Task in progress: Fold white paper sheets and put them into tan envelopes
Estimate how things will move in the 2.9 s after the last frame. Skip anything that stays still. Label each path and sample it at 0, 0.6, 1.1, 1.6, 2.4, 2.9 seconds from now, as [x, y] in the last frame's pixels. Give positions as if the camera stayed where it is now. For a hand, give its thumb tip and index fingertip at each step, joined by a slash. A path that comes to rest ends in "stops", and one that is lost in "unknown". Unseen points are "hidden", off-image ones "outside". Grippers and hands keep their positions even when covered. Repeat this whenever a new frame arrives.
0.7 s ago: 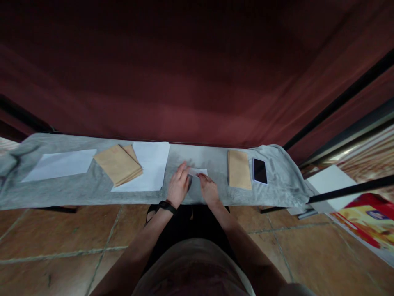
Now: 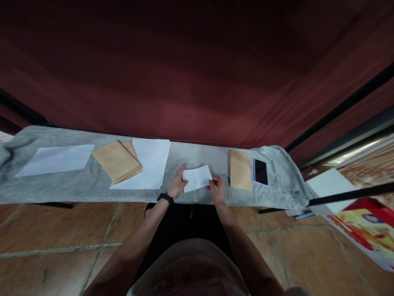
left hand: [186, 181]/[185, 164] [197, 181]/[199, 173] [197, 184]/[195, 173] [191, 183]/[189, 172] [123, 171]/[99, 169] unknown
right hand: [210, 180]/[212, 176] [201, 183]/[199, 175] [204, 179]/[206, 170] [204, 180]/[203, 171] [194, 185]/[195, 175] [194, 184]/[195, 175]

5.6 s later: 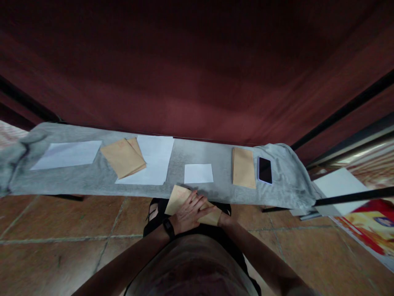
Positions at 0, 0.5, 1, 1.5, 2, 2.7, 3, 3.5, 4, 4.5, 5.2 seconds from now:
folded white paper: [198, 173] [198, 173] [198, 173] [199, 172] [198, 168] [203, 177] [202, 173] [197, 183] [202, 188] [201, 187] [199, 187]
tan envelope: [192, 206] [194, 210] [175, 199] [155, 202] [155, 204] [159, 202] [160, 200] [162, 200] [165, 201] [173, 197] [176, 196]
left hand: [199, 224]/[214, 208] [188, 224]/[204, 206] [174, 208]/[183, 190] [159, 210]/[155, 188] [159, 215]/[154, 192] [162, 214]/[160, 189] [164, 211]/[160, 186] [169, 209]/[163, 185] [170, 211]/[167, 186] [178, 207]/[178, 182] [181, 205]/[184, 182]

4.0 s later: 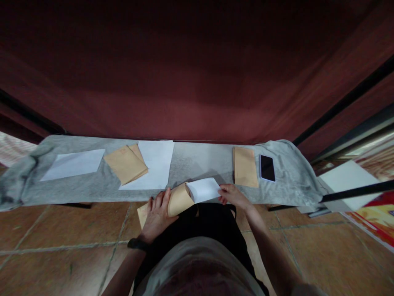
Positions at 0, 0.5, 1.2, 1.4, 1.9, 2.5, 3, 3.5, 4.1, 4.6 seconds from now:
tan envelope: [167, 205] [176, 200] [178, 199] [178, 199] [178, 197] [182, 190] [197, 169] stops
left hand: [173, 214]/[169, 189] [182, 210]/[180, 185] [184, 208]/[186, 185] [185, 207]/[186, 185] [185, 206]/[186, 183] [187, 198]/[193, 178] [198, 184]/[192, 178] [201, 187]/[198, 184] [200, 187]/[197, 185] [194, 186]/[191, 180]
right hand: [218, 193]/[219, 198] [205, 193]/[205, 201] [202, 200]/[197, 203] [201, 201]/[198, 205] [201, 197]/[199, 196] [204, 194]/[203, 188] [206, 185]/[205, 181] [208, 184]/[208, 182] [208, 183]/[207, 182] [216, 183]/[215, 179]

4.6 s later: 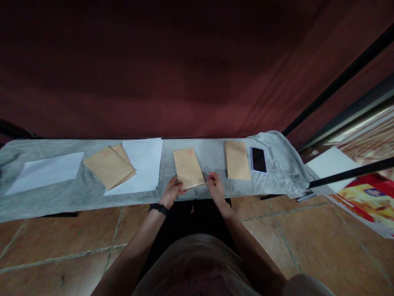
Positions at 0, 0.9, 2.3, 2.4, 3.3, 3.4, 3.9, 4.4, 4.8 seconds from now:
left hand: [186, 185]/[183, 179] [194, 165]/[194, 157] [196, 173]/[198, 165] [196, 174]/[199, 165] [194, 196]/[197, 182] stops
right hand: [209, 179]/[208, 175] [198, 181]/[193, 177] [200, 179]/[194, 177] [200, 180]/[195, 177] [198, 181]/[192, 176] [195, 180]/[189, 174] [190, 162]/[187, 154] [189, 163]/[187, 154] [189, 167]/[187, 158]

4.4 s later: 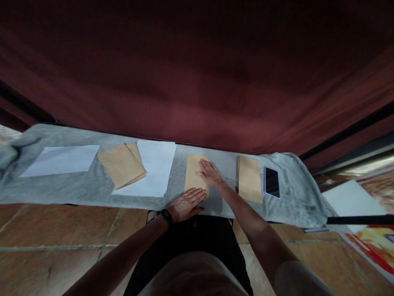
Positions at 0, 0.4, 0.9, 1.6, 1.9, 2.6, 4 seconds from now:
right hand: [200, 173]/[199, 163] [200, 178]/[199, 167] [199, 183]/[198, 172] [201, 197]/[198, 185] [203, 193]/[198, 184] [203, 175]/[203, 164] [203, 192]/[201, 181]

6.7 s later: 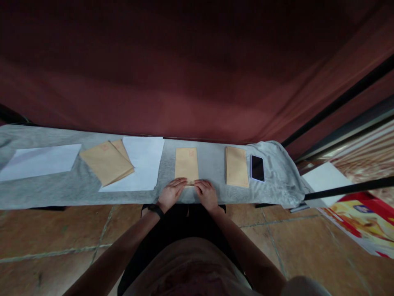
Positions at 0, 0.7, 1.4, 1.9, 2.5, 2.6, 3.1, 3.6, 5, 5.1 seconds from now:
left hand: [184, 187]/[189, 184] [180, 188]/[187, 183] [180, 187]/[187, 178] [199, 165]/[197, 156] [193, 182]/[196, 172] [192, 188]/[194, 176] [187, 201]/[185, 183] [190, 205]/[188, 188] [194, 202]/[192, 187] [193, 202]/[191, 188]
right hand: [196, 187]/[192, 187] [187, 197]/[186, 186] [190, 197]/[188, 187] [189, 196]/[187, 186] [189, 197]/[188, 188] [189, 197]/[188, 188] [190, 197]/[189, 186] [194, 196]/[193, 184] [188, 170]/[191, 162] [186, 178]/[188, 170]

